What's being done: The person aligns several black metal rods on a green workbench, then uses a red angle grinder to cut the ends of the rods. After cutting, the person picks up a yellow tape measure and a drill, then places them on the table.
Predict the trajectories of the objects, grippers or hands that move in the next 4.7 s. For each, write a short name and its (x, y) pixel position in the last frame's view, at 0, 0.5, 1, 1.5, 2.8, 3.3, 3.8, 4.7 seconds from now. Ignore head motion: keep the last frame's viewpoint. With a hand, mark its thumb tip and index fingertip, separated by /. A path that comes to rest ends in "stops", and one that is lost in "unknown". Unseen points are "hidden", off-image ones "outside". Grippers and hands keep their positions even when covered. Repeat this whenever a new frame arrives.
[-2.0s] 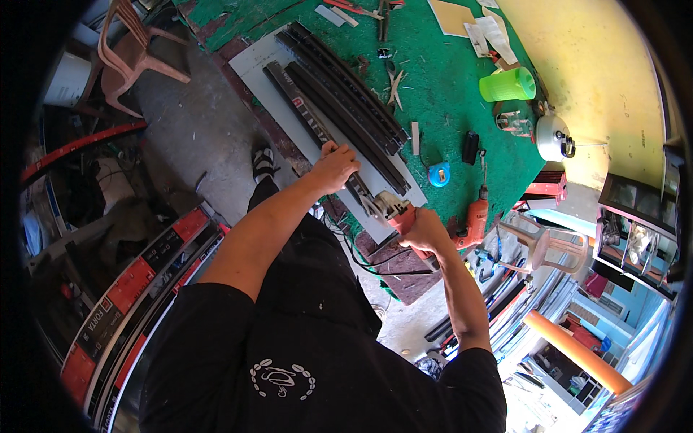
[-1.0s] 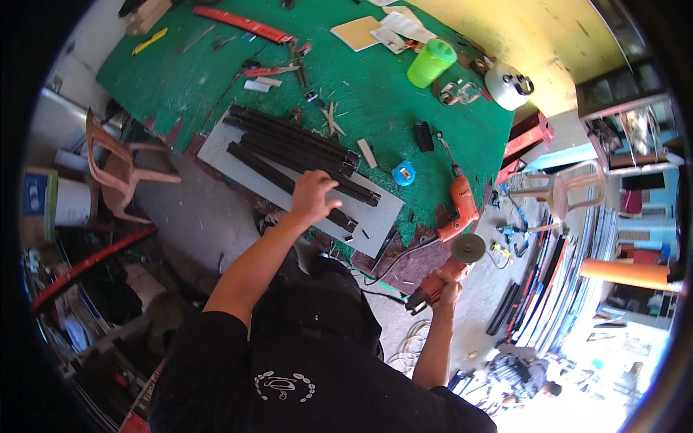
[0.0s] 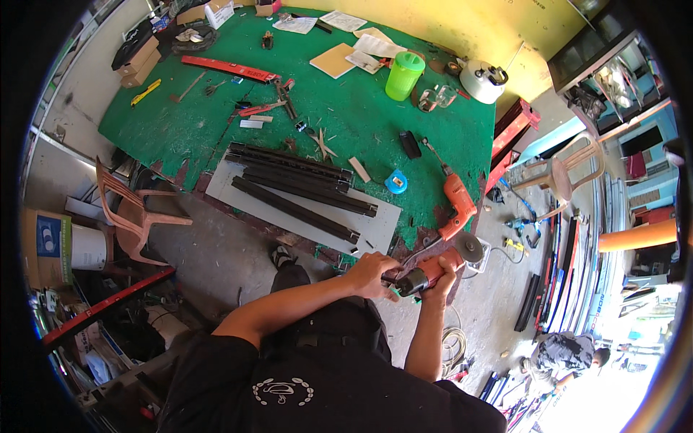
red angle grinder: (440, 265) (434, 216) (421, 204) stops
left hand: (394, 297)/(399, 269) (244, 297)/(230, 291) (241, 301)/(240, 306) (297, 315)/(318, 299) (313, 316)/(335, 300) (310, 274)/(310, 256) (281, 216)/(284, 199) (252, 199)/(247, 184)
right hand: (441, 259)/(433, 256) (428, 216)/(424, 218) (414, 207)/(414, 209) (414, 214)/(422, 214) (407, 217)/(429, 209) (388, 228)/(406, 211) (375, 235)/(396, 231) (302, 219)/(313, 188)

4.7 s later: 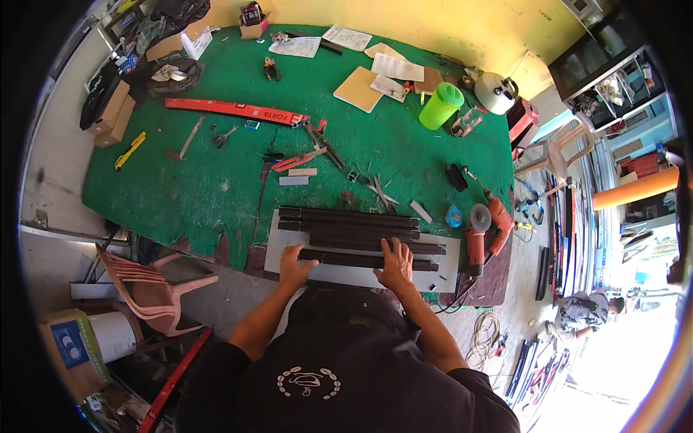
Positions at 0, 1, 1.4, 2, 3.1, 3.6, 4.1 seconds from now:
small black plastic piece: (273, 157) (273, 157) (273, 157) (273, 157) (273, 157) (272, 162) (249, 152)
left hand: (315, 261)/(302, 245) (310, 244)/(305, 244) (305, 238)/(298, 245) (290, 230)/(277, 228) (408, 278)/(430, 200) (270, 171)/(270, 155) (254, 152)/(249, 150)
right hand: (377, 271)/(382, 240) (381, 251)/(378, 247) (376, 254)/(370, 245) (381, 241)/(386, 227) (405, 267)/(411, 258) (440, 273)/(450, 267) (457, 297)/(466, 297)

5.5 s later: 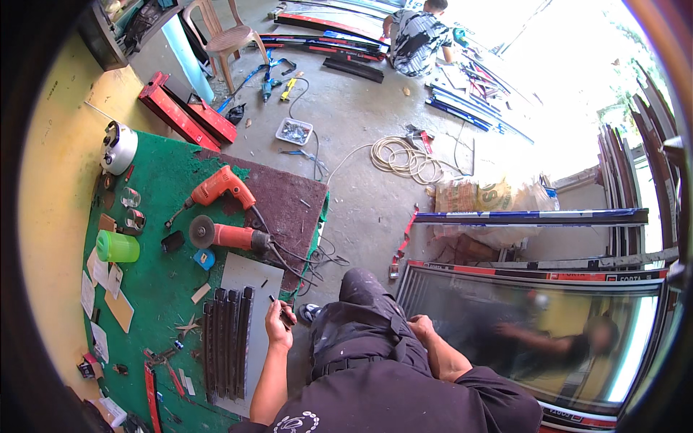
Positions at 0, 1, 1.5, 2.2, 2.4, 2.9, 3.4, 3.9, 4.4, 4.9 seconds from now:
teal electric drill: (269, 87) (269, 87) (269, 87) (269, 87) (269, 87) (266, 90) (296, 66) (321, 42) (260, 8) (297, 123)
yellow hand riveter: (288, 89) (288, 89) (288, 89) (288, 89) (288, 89) (294, 94) (313, 86) (381, 76) (425, 105) (443, 154)
small black plastic piece: (284, 315) (387, 134) hidden hidden hidden hidden hidden hidden hidden hidden
left hand: (275, 299)/(283, 303) (387, 139)/(388, 140) (301, 91)/(307, 92) (303, 81)/(307, 82) (292, 90)/(299, 94) (290, 99)/(295, 103) (310, 99)/(313, 99) (391, 91)/(391, 90) (438, 119)/(437, 117) (459, 165)/(458, 161)
right hand: (405, 323)/(411, 320) (458, 183)/(459, 185) (405, 91)/(408, 92) (318, 59)/(319, 58) (297, 73)/(298, 72) (283, 90)/(282, 89) (312, 68)/(312, 66) (328, 44)/(327, 44) (288, 17)/(280, 27) (296, 114)/(284, 136)

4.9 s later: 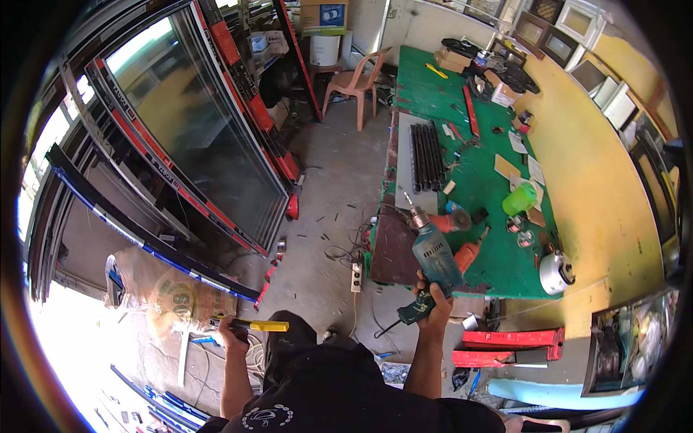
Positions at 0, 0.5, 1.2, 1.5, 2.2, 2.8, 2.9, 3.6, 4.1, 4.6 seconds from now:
teal electric drill: (434, 260) (405, 189) (442, 159) (438, 157) (422, 131) (436, 134) (437, 135) (439, 140) (444, 141) (445, 152)
yellow hand riveter: (250, 325) (257, 223) (362, 125) (396, 111) (431, 106) stops
small black plastic piece: hidden hidden (348, 128) (384, 111) (410, 119) (431, 126) (430, 127) (429, 129) (427, 130) hidden
left hand: (229, 316)/(230, 320) (242, 216)/(242, 219) (358, 117)/(355, 121) (398, 105)/(392, 108) (431, 117)/(433, 117) (429, 129)/(440, 128) (426, 130)/(441, 128) (425, 129)/(438, 132) (424, 129)/(433, 134) (420, 133)/(428, 137)
right hand: (434, 283)/(435, 267) (403, 205)/(407, 204) (427, 172)/(436, 180) (419, 168)/(428, 183) (399, 139)/(405, 152) (416, 138)/(421, 151) (418, 138)/(423, 152) (421, 140)/(424, 153) (428, 139)/(433, 152) (433, 149)/(436, 157)

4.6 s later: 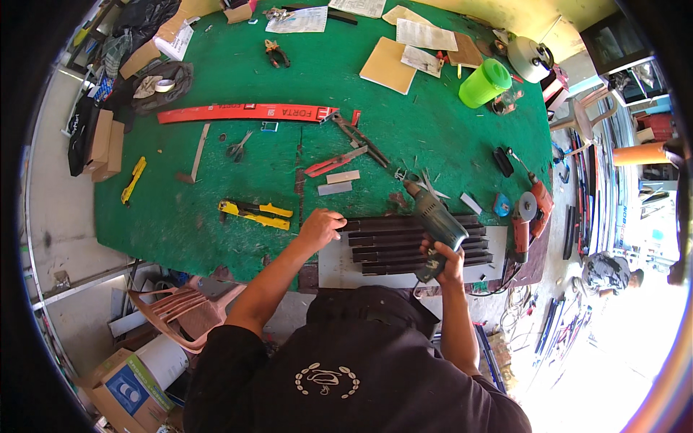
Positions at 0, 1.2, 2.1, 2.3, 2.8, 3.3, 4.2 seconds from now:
black metal rod: (396, 223) (398, 223) (400, 223) (401, 222) (404, 220) (405, 223) (416, 226)
teal electric drill: (437, 220) (444, 198) (442, 193) (444, 197) (438, 193) (442, 219) (391, 236)
left hand: (338, 237)/(346, 222) (344, 227)/(321, 220) (360, 232)/(336, 228) (361, 231)/(335, 225) (369, 222)/(337, 219) (375, 225)/(344, 220) (379, 229)/(350, 222)
right hand: (438, 245)/(436, 230) (385, 231)/(385, 214) (442, 210)/(470, 211) (439, 215)/(463, 214) (436, 211)/(441, 203) (441, 247)/(451, 213) (402, 254)/(392, 220)

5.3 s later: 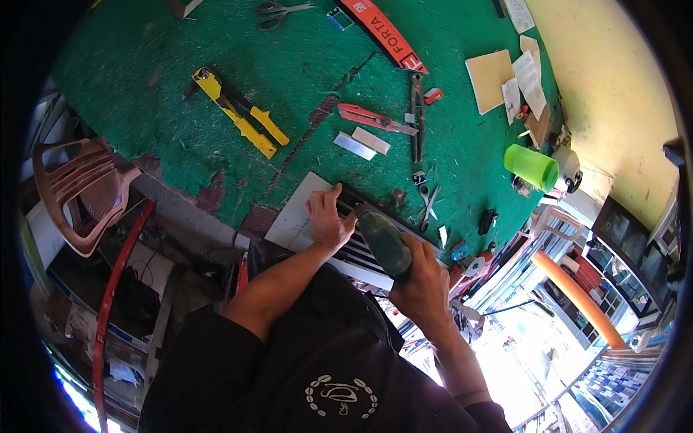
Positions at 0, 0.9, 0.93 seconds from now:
teal electric drill: (384, 244) (419, 257) (426, 259)
right hand: (397, 276)/(403, 236) (424, 285)/(437, 252) (428, 287)/(445, 257)

